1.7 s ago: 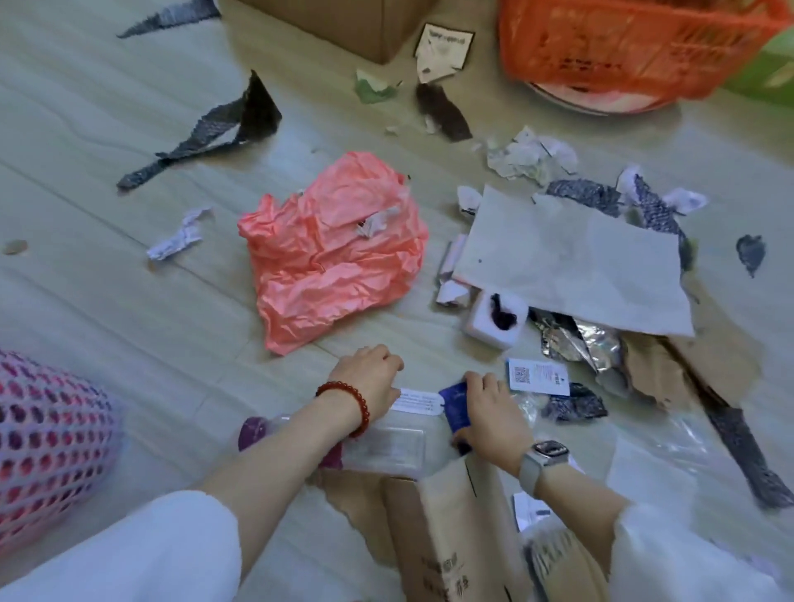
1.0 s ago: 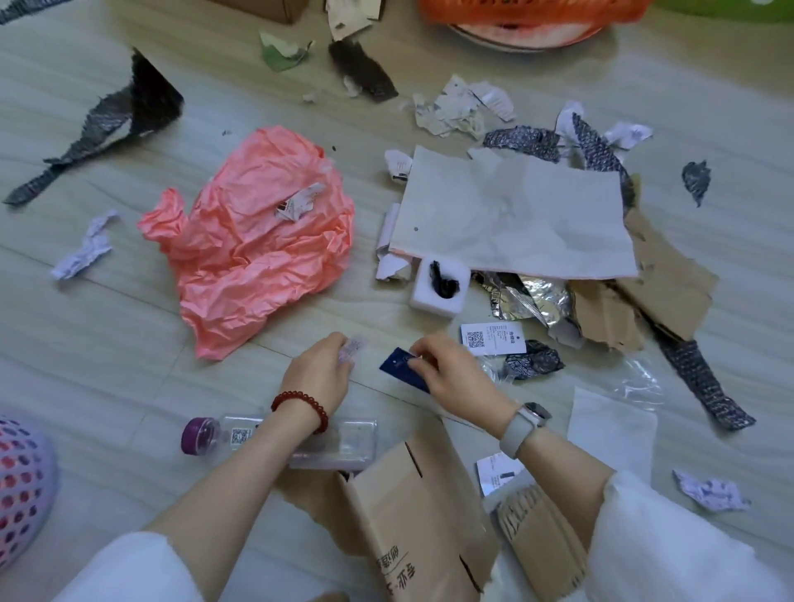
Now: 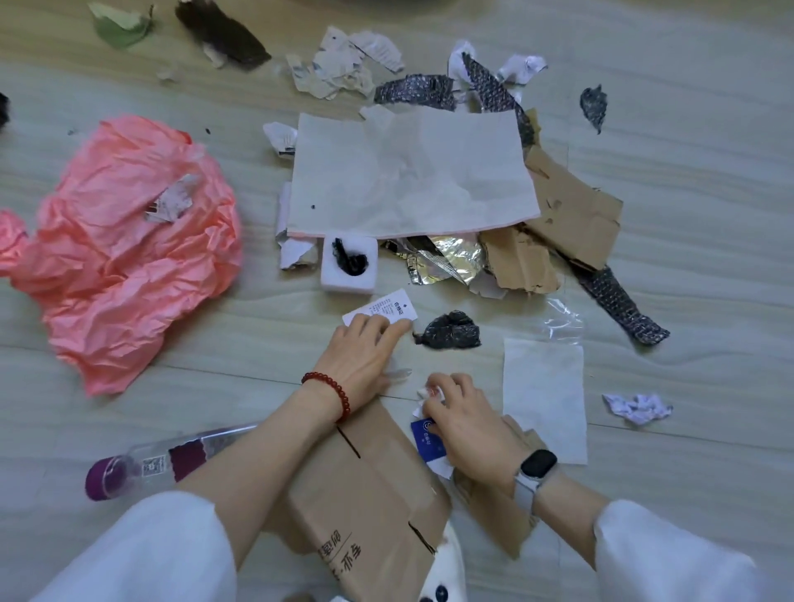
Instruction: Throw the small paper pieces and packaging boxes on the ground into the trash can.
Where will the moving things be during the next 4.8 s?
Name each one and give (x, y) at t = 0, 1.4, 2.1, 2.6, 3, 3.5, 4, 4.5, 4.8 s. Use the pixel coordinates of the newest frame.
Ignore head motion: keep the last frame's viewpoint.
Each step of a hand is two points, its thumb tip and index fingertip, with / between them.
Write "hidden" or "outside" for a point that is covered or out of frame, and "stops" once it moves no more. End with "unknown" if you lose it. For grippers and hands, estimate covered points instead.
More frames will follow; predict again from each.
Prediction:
blue card: (429, 438) (435, 343) hidden outside stops
white QR code tag: (381, 310) (367, 328) hidden outside stops
small dark plastic scrap: (448, 331) (413, 334) hidden hidden hidden hidden hidden hidden hidden
pink wrapping paper: (124, 248) (124, 248) (124, 248) (124, 248) (109, 242) outside (35, 423) outside outside
left hand: (399, 370)/(408, 318) (363, 341)/(354, 324) unknown
right hand: (449, 455)/(438, 422) (444, 325)/(442, 329) unknown

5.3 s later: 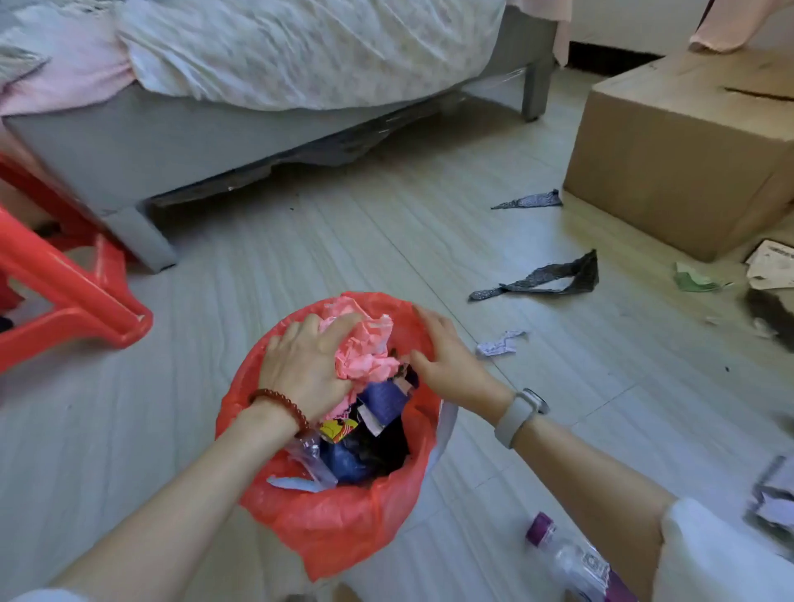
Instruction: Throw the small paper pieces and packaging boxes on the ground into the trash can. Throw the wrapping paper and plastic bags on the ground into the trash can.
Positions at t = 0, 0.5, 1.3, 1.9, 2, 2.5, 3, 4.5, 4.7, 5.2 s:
pink wrapping paper: (360, 345) (350, 402) (365, 399) stops
white foam block: outside outside outside outside outside outside outside hidden (642, 409) (613, 357)
black and silver foil wrapper: outside outside outside outside outside outside outside (740, 501) (711, 434) (778, 501)
trash can with red liner: (337, 428) (335, 437) (355, 419) stops
left hand: (369, 370)/(359, 323) (390, 437)/(385, 399) (379, 313)/(390, 296) (767, 514)/(776, 497) outside outside outside (731, 435)/(720, 405) (670, 372)/(659, 343) (776, 501)/outside
right hand: (416, 352)/(414, 304) (433, 365)/(421, 316) (441, 351)/(433, 326) outside outside outside outside (788, 424)/(789, 425) outside/(787, 437) (774, 432)/(744, 426)

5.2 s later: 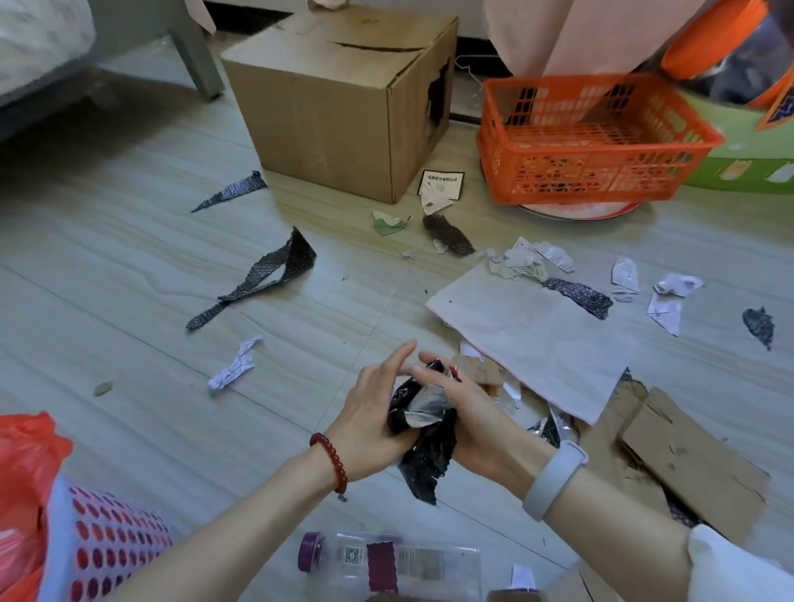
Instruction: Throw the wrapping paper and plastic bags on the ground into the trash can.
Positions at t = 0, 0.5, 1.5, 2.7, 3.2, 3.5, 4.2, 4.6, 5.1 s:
white foam block: (259, 365) (139, 331) hidden hidden hidden hidden hidden hidden hidden
black and silver foil wrapper: (424, 425) (315, 318) outside (195, 421) (38, 297) stops
trash can with red liner: (65, 515) (65, 515) outside (151, 426) (125, 388) (16, 334) (24, 318) stops
small white pouch: hidden hidden outside outside outside outside outside (84, 501) (100, 496)
twisted white paper scrap: (236, 365) (236, 365) (236, 365) (236, 365) (236, 365) (236, 365) (236, 365) (226, 372) (168, 406)
left hand: (426, 423)/(422, 342) (180, 352)/(153, 261) outside outside outside outside outside (98, 531)/(68, 506) (78, 535)/(76, 532)
right hand: (406, 365)/(404, 361) (291, 294)/(285, 276) outside (159, 444)/(159, 417) (99, 348)/(89, 321) (81, 313)/(98, 300) (200, 363)/(221, 344) (240, 405)/(234, 403) (190, 394)/(168, 405)

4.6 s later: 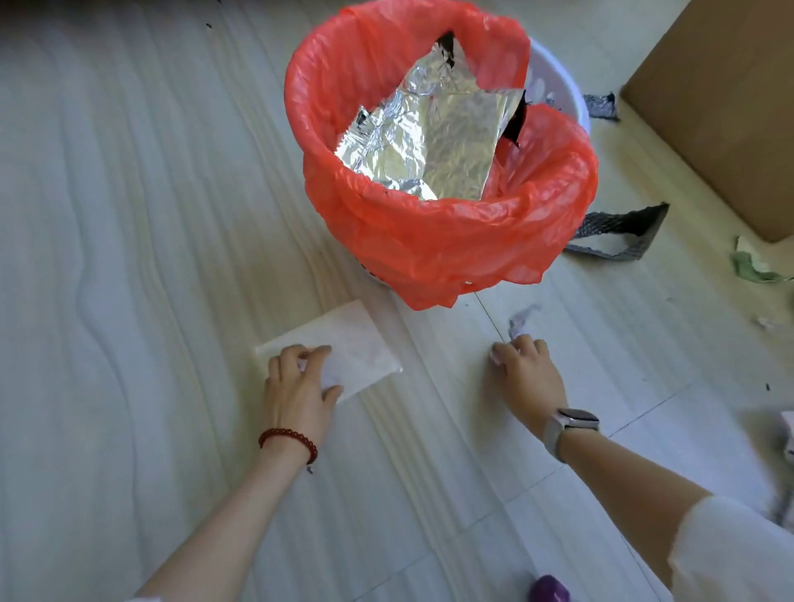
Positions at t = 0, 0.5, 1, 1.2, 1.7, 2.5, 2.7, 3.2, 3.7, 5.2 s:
small white pouch: (333, 351) (363, 369) (457, 7) (439, 120) (417, 124) stops
twisted white paper scrap: (519, 328) (526, 364) (577, 21) hidden hidden hidden hidden hidden hidden hidden
left hand: (338, 392)/(324, 350) (340, 396)/(340, 393) (474, 33)/outside (468, 68)/(436, 10) outside outside outside outside outside outside
right hand: (506, 368)/(497, 358) (539, 359)/(520, 359) (579, 37)/(558, 32) (621, 95)/(599, 72) outside outside outside outside outside outside

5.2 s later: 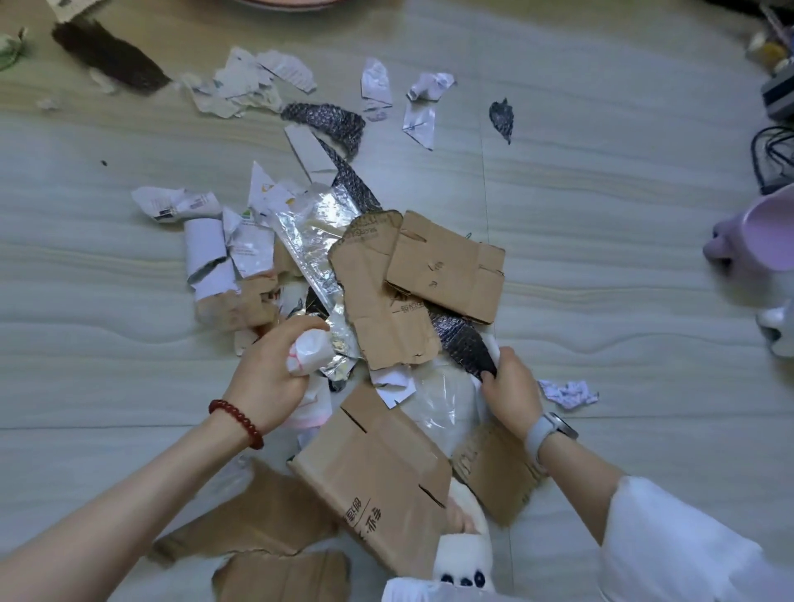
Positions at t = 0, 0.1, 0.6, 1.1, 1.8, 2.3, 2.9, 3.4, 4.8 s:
large white bag with pink edge: (310, 357) (310, 356) (317, 359) (269, 353) (281, 355) (1, 242) hidden hidden hidden
long dark bubble wrap strip: (464, 344) (467, 339) (372, 304) (321, 301) (332, 321) (144, 232) hidden hidden outside
flat white plastic bag: (491, 348) (492, 343) (361, 276) (348, 331) (327, 419) hidden hidden hidden hidden
left hand: (299, 363)/(330, 331) (298, 365)/(332, 334) (356, 322)/(317, 246) (282, 302)/(264, 304) (314, 321)/(289, 325) (137, 268)/(45, 139) unknown
right hand: (492, 371)/(496, 365) (498, 366)/(499, 361) (375, 309)/(364, 308) (416, 310)/(422, 293) (369, 343)/(335, 302) (166, 198)/(131, 228) unknown

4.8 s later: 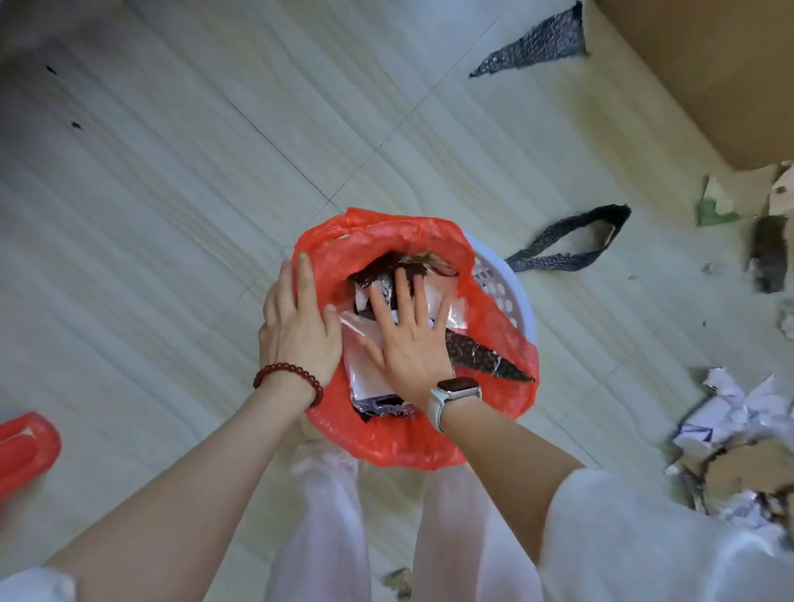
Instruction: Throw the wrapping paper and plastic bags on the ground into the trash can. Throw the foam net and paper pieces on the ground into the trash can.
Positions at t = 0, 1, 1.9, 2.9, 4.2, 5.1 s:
large white bag with pink edge: (378, 354) (401, 362) (387, 361) (565, 343) hidden hidden
long dark bubble wrap strip: (478, 355) (453, 300) (420, 289) (587, 246) hidden hidden
looped dark bubble wrap strip: (574, 240) (574, 240) (574, 240) (574, 240) (628, 133) (726, 150)
triangular dark bubble wrap piece: (540, 43) (540, 43) (540, 43) (540, 43) (553, 39) (696, 119)
left hand: (328, 301)/(299, 248) (380, 341)/(400, 294) (372, 347)/(390, 301) (789, 215)/(737, 167) (551, 59)/(532, 27) (674, 133)/(716, 109)
right hand: (360, 328)/(377, 285) (456, 356)/(451, 308) (420, 355)/(431, 313) outside (643, 115)/(639, 123) (728, 159)/(722, 151)

